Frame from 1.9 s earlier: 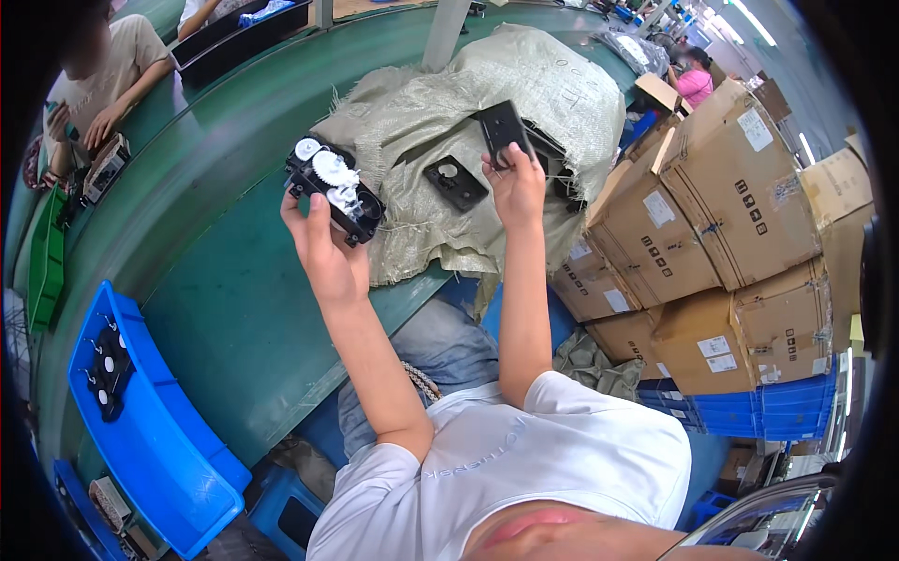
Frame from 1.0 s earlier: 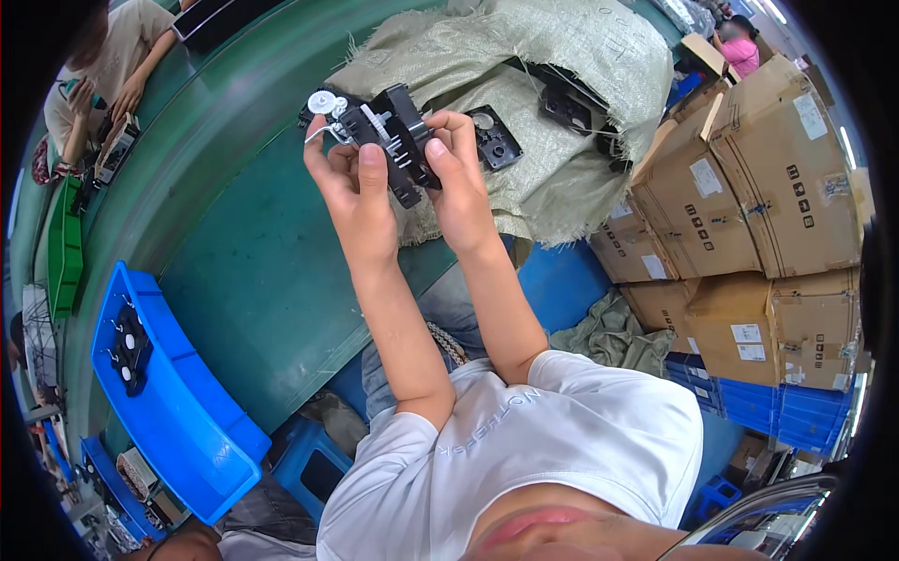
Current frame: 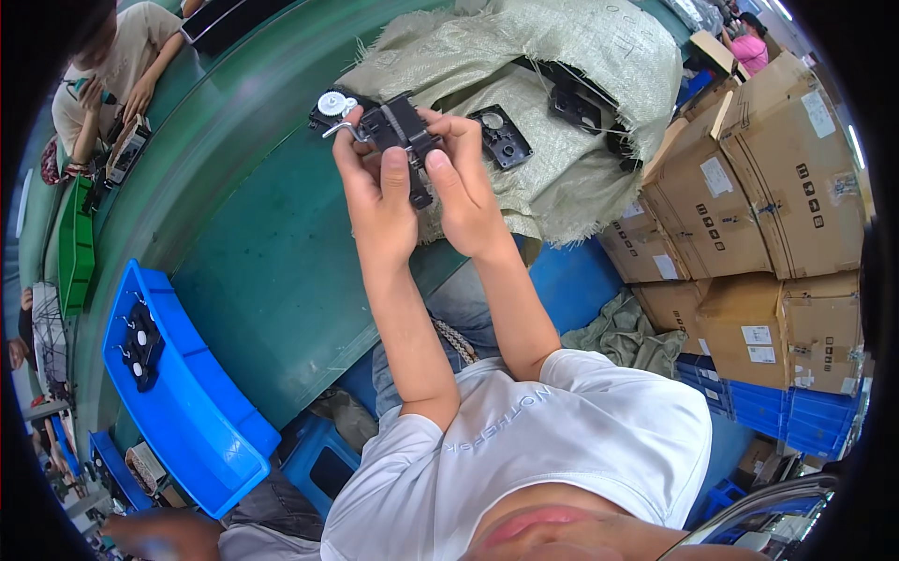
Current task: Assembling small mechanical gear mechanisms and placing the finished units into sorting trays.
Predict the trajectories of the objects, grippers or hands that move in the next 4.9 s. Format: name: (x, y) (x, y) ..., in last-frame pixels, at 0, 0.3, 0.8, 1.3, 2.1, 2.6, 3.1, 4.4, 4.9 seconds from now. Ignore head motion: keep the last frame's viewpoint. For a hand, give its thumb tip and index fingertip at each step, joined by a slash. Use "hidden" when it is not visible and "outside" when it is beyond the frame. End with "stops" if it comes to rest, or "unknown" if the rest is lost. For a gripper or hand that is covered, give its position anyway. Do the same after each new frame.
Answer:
black gearbox with white gears: (391, 146) (394, 141) (374, 201) (162, 418) (162, 410) stops
black plastic cover plate: (412, 135) (407, 131) (391, 185) (167, 413) hidden hidden hidden hidden hidden
black gearbox with white gears: hidden hidden hidden hidden hidden (304, 37) (272, 58) (346, 169) (295, 197)
black plastic cover plate: (500, 137) (500, 137) (500, 137) (500, 137) (500, 137) (498, 133) (507, 125) (457, 153) (390, 184)
left hand: (401, 145)/(362, 117) (427, 157)/(382, 120) (396, 239)/(325, 172) (179, 417)/(145, 412) (129, 324)/(117, 341) (266, 49)/(268, 53) (254, 51)/(258, 57) (297, 190)/(319, 130) (271, 218)/(266, 178)
right hand: (433, 157)/(427, 133) (447, 149)/(434, 120) (464, 153)/(430, 123) (415, 171)/(385, 164) (406, 174)/(383, 168) (492, 147)/(500, 114) (495, 140)/(517, 104) (491, 150)/(484, 108) (423, 181)/(403, 151)

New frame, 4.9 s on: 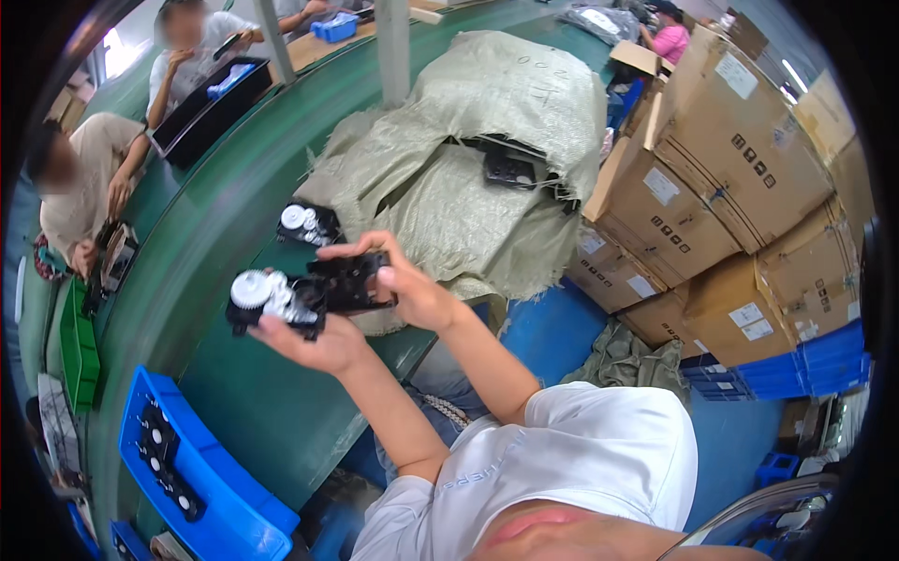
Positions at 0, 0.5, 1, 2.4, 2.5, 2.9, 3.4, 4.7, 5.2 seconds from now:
black gearbox with white gears: (277, 303) (341, 259) (363, 251) (371, 252) (394, 256) (440, 265) (428, 282) (183, 463) (178, 457)
black plastic cover plate: (353, 282) (389, 227) (383, 233) (393, 242) (411, 251) (454, 265) (441, 284) hidden hidden
left hand: (259, 323)/(250, 288) (330, 258)/(312, 256) (364, 248)/(336, 250) (401, 265)/(368, 245) (410, 271)/(376, 244) (448, 285)/(431, 242) (418, 309)/(410, 276) (199, 470)/(179, 472) (188, 449)/(177, 449)
right hand: (378, 276)/(359, 251) (414, 250)/(408, 205) (406, 268)/(390, 208) (427, 250)/(398, 206) (456, 232)/(431, 193) (473, 210)/(453, 202) (455, 230)/(443, 244) (333, 323)/(316, 340) (339, 310)/(325, 320)

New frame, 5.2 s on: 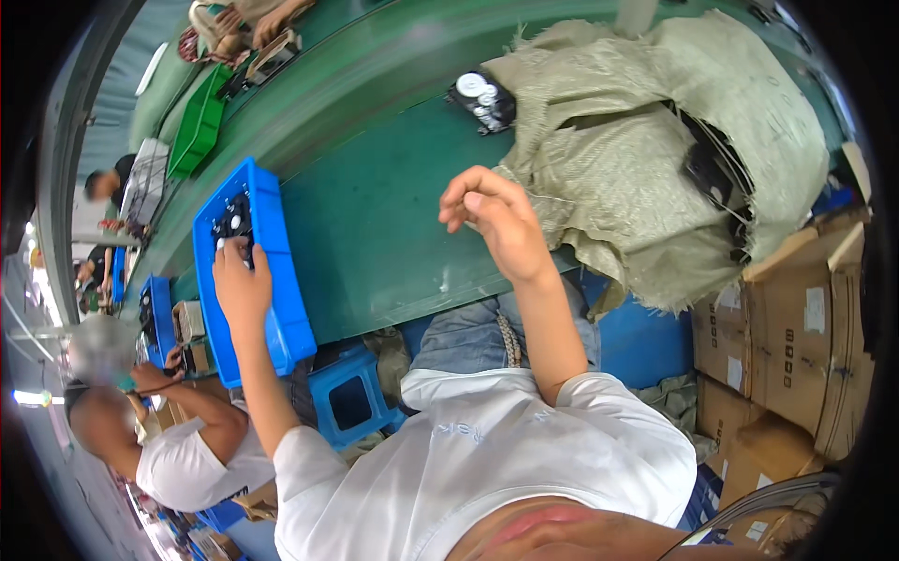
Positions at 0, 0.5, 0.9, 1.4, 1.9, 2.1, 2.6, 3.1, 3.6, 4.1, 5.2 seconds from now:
black gearbox with white gears: (243, 252) (244, 271) stops
black gearbox with white gears: hidden outside outside outside outside outside outside outside (437, 6) (376, 15) (474, 168)
black plastic cover plate: (709, 175) (709, 175) (707, 167) (703, 154) (518, 150) (539, 139) (571, 161) (555, 159) (552, 158) (543, 160) (513, 168)
left hand: (256, 249)/(245, 245) (501, 196)/(502, 187) (572, 270)/(579, 264) (546, 257)/(554, 246) (495, 194)/(496, 168) (511, 182)/(513, 156) outside (402, 8)/(400, 12) (390, 10)/(398, 15) (378, 37)/(414, 20) (480, 159)/(470, 147)
right hand: (467, 201)/(449, 203) (585, 193)/(574, 182) (708, 195)/(708, 182) (688, 179)/(699, 173) (553, 155)/(550, 121) (555, 160)/(559, 112) (587, 162)/(571, 125) (572, 167)/(545, 124) (566, 159)/(546, 120) (555, 154)/(546, 116) (515, 155)/(513, 125)

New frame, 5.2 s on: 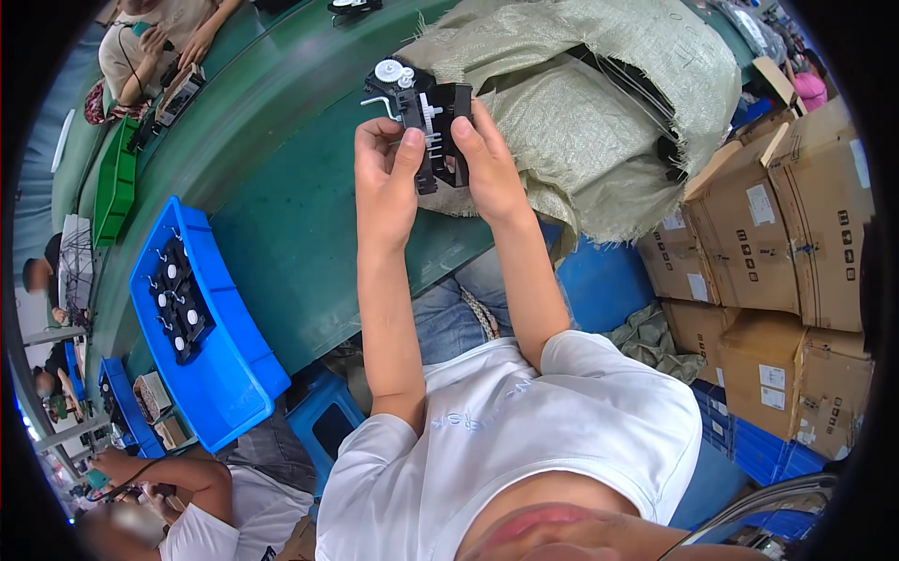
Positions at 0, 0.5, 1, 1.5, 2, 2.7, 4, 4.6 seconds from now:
black gearbox with white gears: (416, 140) (434, 140) (429, 150) (412, 152) (221, 305) (173, 296) hidden (188, 288)
black plastic cover plate: (451, 135) (458, 136) (452, 148) (427, 144) (266, 266) hidden hidden hidden
black gearbox with white gears: (354, 6) (354, 6) (354, 6) (354, 6) (354, 6) (354, 6) (192, 59) (534, 69)
left hand: (417, 133)/(401, 127) (434, 138)/(411, 135) (433, 154)/(405, 152) (436, 168)/(397, 159) (275, 275)/(222, 280) (209, 290)/(194, 287) (175, 65)/(173, 72) (498, 41)/(510, 19)
right hand: (451, 122)/(440, 97) (461, 119)/(443, 101) (460, 125)/(431, 105) (445, 136)/(413, 111) (364, 230)/(317, 197) (350, 233)/(326, 239) (636, 169)/(645, 150) (679, 174)/(694, 146)

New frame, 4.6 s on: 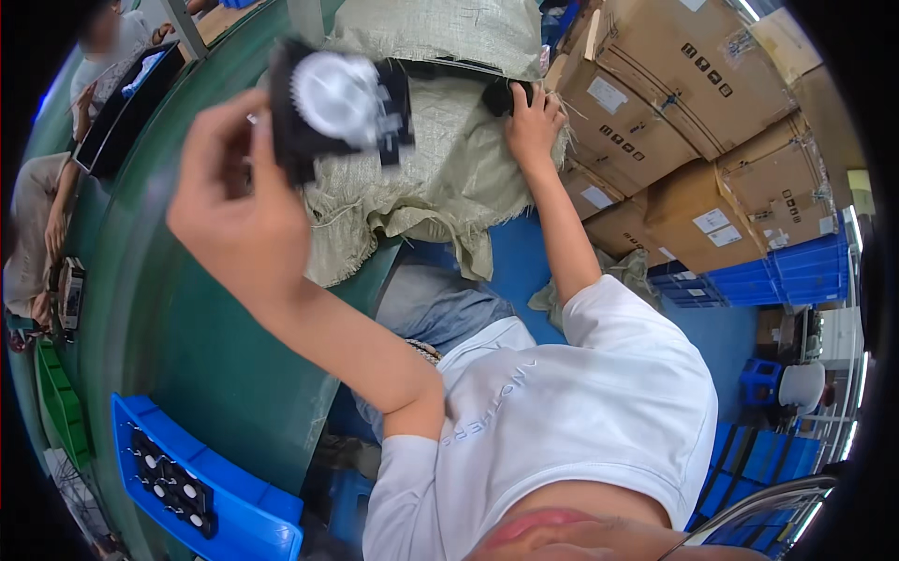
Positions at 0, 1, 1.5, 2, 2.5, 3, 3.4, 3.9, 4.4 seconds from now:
black gearbox with white gears: (341, 109) (330, 186) (293, 205) (331, 176) (417, 62) (311, 100) (312, 137) (288, 170) (264, 306)
black plastic cover plate: hidden hidden hidden (460, 274) hidden hidden hidden hidden (441, 204)
pair of black plastic cover plates: (503, 98) (490, 123) (408, 125) stops
left hand: (267, 123)/(267, 97) (275, 211)/(270, 199) (249, 228)/(243, 215) (255, 220)/(225, 199) (233, 227)/(226, 219) (239, 242)/(240, 242) (249, 253)/(256, 255) (236, 261)/(236, 252) (203, 327)/(194, 302)
right hand: (517, 117)/(517, 85) (511, 132)/(525, 96) (488, 149)/(499, 126) (455, 304)/(466, 298) (469, 394)/(459, 399) (411, 317)/(408, 352) (414, 318)/(411, 346) (445, 267)/(434, 289) (448, 159)/(380, 160)

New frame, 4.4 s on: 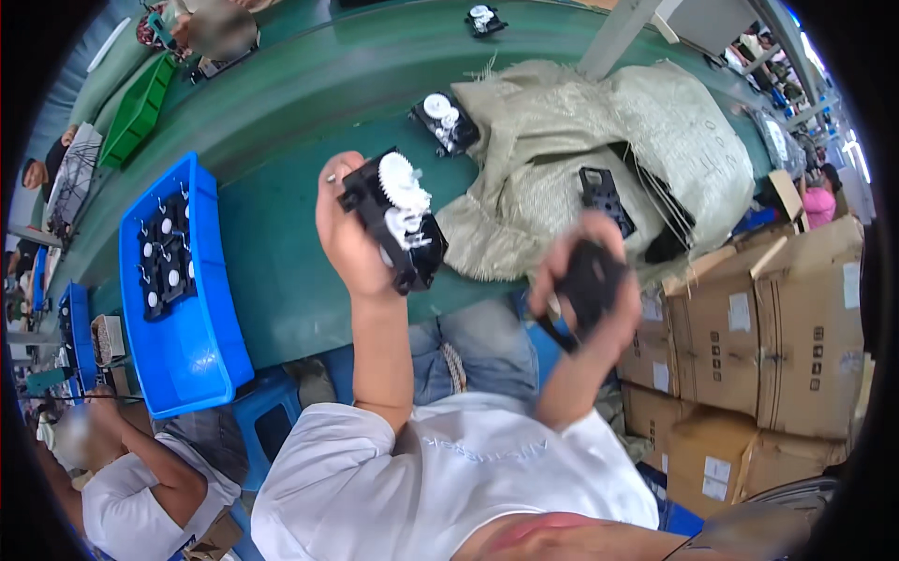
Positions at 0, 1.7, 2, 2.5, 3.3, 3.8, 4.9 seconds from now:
black gearbox with white gears: (396, 219) (411, 224) (416, 225) (422, 227) (371, 255) (202, 313) hidden
black plastic cover plate: (587, 288) (445, 217) (442, 216) (445, 223) (390, 244) (212, 310) hidden
left hand: (343, 184)/(354, 159) (369, 177)/(385, 176) (378, 177)/(391, 178) (388, 182)/(397, 185) (376, 280)/(359, 236) (224, 331)/(195, 319) (241, 66)/(239, 73)
right hand: (635, 272)/(589, 220) (459, 180)/(425, 160) (460, 177)/(419, 162) (458, 183)/(418, 163) (420, 197)/(392, 177) (390, 215)/(359, 212) (533, 209)/(515, 205)

